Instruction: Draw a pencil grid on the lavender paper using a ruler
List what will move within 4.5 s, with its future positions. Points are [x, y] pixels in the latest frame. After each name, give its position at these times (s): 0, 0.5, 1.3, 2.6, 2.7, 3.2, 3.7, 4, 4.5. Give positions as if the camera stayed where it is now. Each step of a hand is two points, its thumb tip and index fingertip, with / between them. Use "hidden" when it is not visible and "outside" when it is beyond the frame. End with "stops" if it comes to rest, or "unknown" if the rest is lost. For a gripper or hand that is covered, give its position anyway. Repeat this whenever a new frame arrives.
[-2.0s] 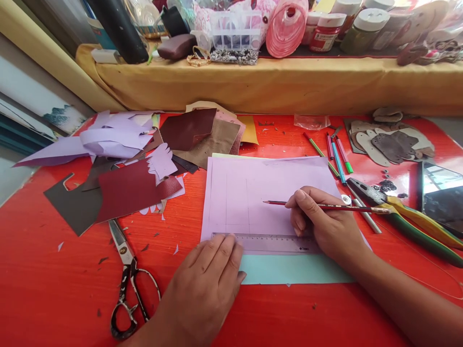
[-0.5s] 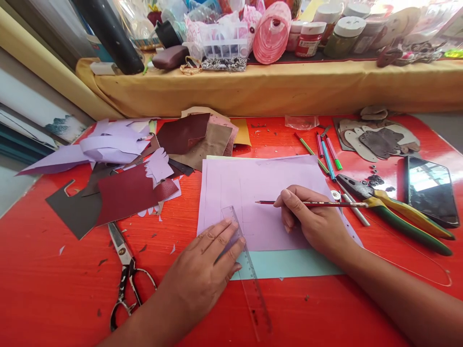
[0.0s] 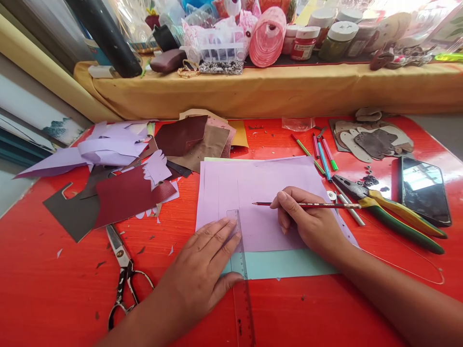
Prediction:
red pencil: [307, 204] [308, 206] [306, 208] [306, 209] [306, 208] [305, 209] [305, 209] [308, 208] [304, 213]
right hand: [275, 189]/[273, 212] [273, 192]/[272, 214] [271, 194]/[271, 215] [269, 195]/[271, 215] [269, 196]/[271, 216] [271, 198]/[271, 216] [270, 199]/[271, 216] [271, 195]/[273, 215] [270, 203]/[268, 223]

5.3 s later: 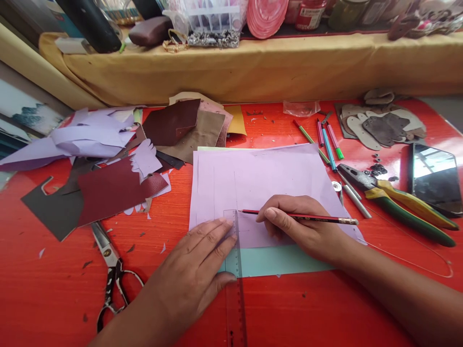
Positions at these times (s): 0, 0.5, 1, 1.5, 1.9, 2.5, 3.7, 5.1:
clear plastic ruler: [234, 277] [234, 277] [233, 278] [233, 277] [233, 277] [233, 277] [212, 277] [204, 278]
left hand: [232, 270]/[237, 237] [230, 268]/[238, 239] [232, 269]/[237, 238] [233, 268]/[237, 238] [232, 269]/[237, 238] [231, 269]/[237, 238] [210, 263]/[216, 235] [199, 266]/[210, 238]

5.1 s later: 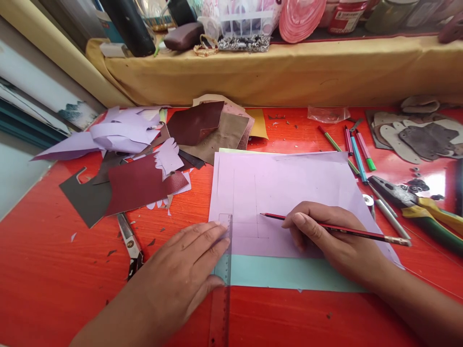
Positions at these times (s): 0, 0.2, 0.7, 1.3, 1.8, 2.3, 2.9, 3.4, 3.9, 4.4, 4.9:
red pencil: [334, 227] [335, 228] [334, 228] [334, 229] [334, 229] [335, 227] [330, 239] [305, 243] [289, 239] stops
right hand: [289, 212]/[290, 238] [289, 212]/[290, 236] [289, 213]/[288, 235] [287, 213]/[288, 235] [286, 212]/[287, 234] [291, 211]/[289, 234] [290, 225]/[278, 241] [270, 229]/[263, 241] [265, 231]/[252, 238] stops

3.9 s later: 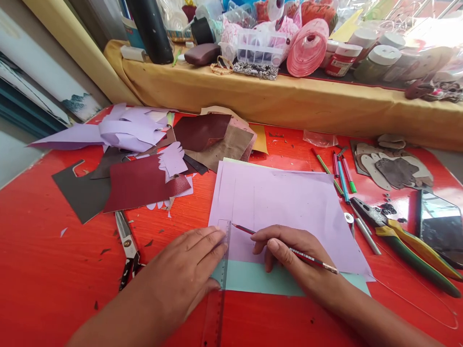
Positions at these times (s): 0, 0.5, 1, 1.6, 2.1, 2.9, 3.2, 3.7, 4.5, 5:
red pencil: [284, 247] [283, 246] [282, 246] [283, 247] [282, 246] [282, 246] [282, 247] [288, 245] [305, 234] [302, 254]
clear plastic ruler: [218, 284] [218, 283] [218, 283] [219, 283] [218, 283] [218, 284] [219, 285] [218, 285] [233, 283] [251, 252]
left hand: [222, 273]/[226, 246] [222, 272]/[226, 246] [222, 274]/[227, 246] [222, 270]/[227, 247] [220, 269]/[227, 247] [217, 267]/[227, 245] [218, 271]/[226, 247] [214, 268]/[227, 247] [227, 262]/[230, 242] [232, 246]/[229, 228]
right hand: [265, 238]/[250, 245] [262, 237]/[249, 244] [262, 236]/[249, 244] [262, 236]/[249, 244] [261, 235]/[249, 245] [260, 236]/[250, 247] [260, 237]/[249, 246] [269, 234]/[254, 244] [289, 219]/[272, 227] [282, 240]/[267, 247]

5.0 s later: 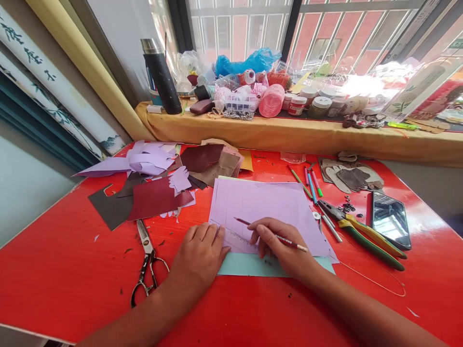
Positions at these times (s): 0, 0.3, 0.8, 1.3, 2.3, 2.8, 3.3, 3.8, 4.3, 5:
red pencil: [271, 233] [270, 240] [283, 227] [286, 220] [285, 214] stops
clear plastic ruler: [241, 245] [245, 233] [246, 235] [242, 233] [248, 231] [252, 229] stops
left hand: [226, 240]/[224, 227] [225, 239]/[222, 225] [228, 245]/[228, 231] [231, 251]/[231, 235] [229, 252]/[231, 235] stops
right hand: [256, 224]/[248, 233] [253, 235]/[249, 241] [266, 216]/[261, 229] [270, 208]/[266, 221] [269, 202]/[267, 217] [274, 201]/[269, 215] [270, 203]/[267, 217] stops

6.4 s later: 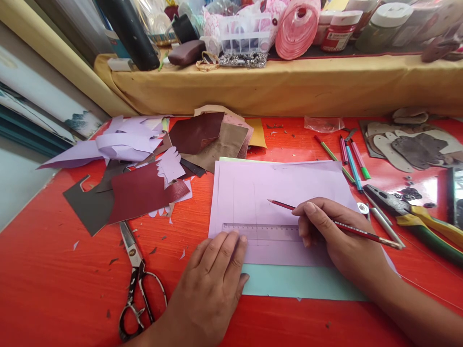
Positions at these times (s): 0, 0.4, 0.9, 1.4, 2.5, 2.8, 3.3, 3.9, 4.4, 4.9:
right hand: [302, 201]/[295, 219] [300, 202]/[295, 220] [301, 202]/[295, 221] [302, 201]/[295, 220] [303, 201]/[295, 220] [302, 203]/[295, 221] [303, 202]/[296, 220] [303, 202]/[295, 221] [308, 202]/[298, 213] [316, 204]/[299, 229]

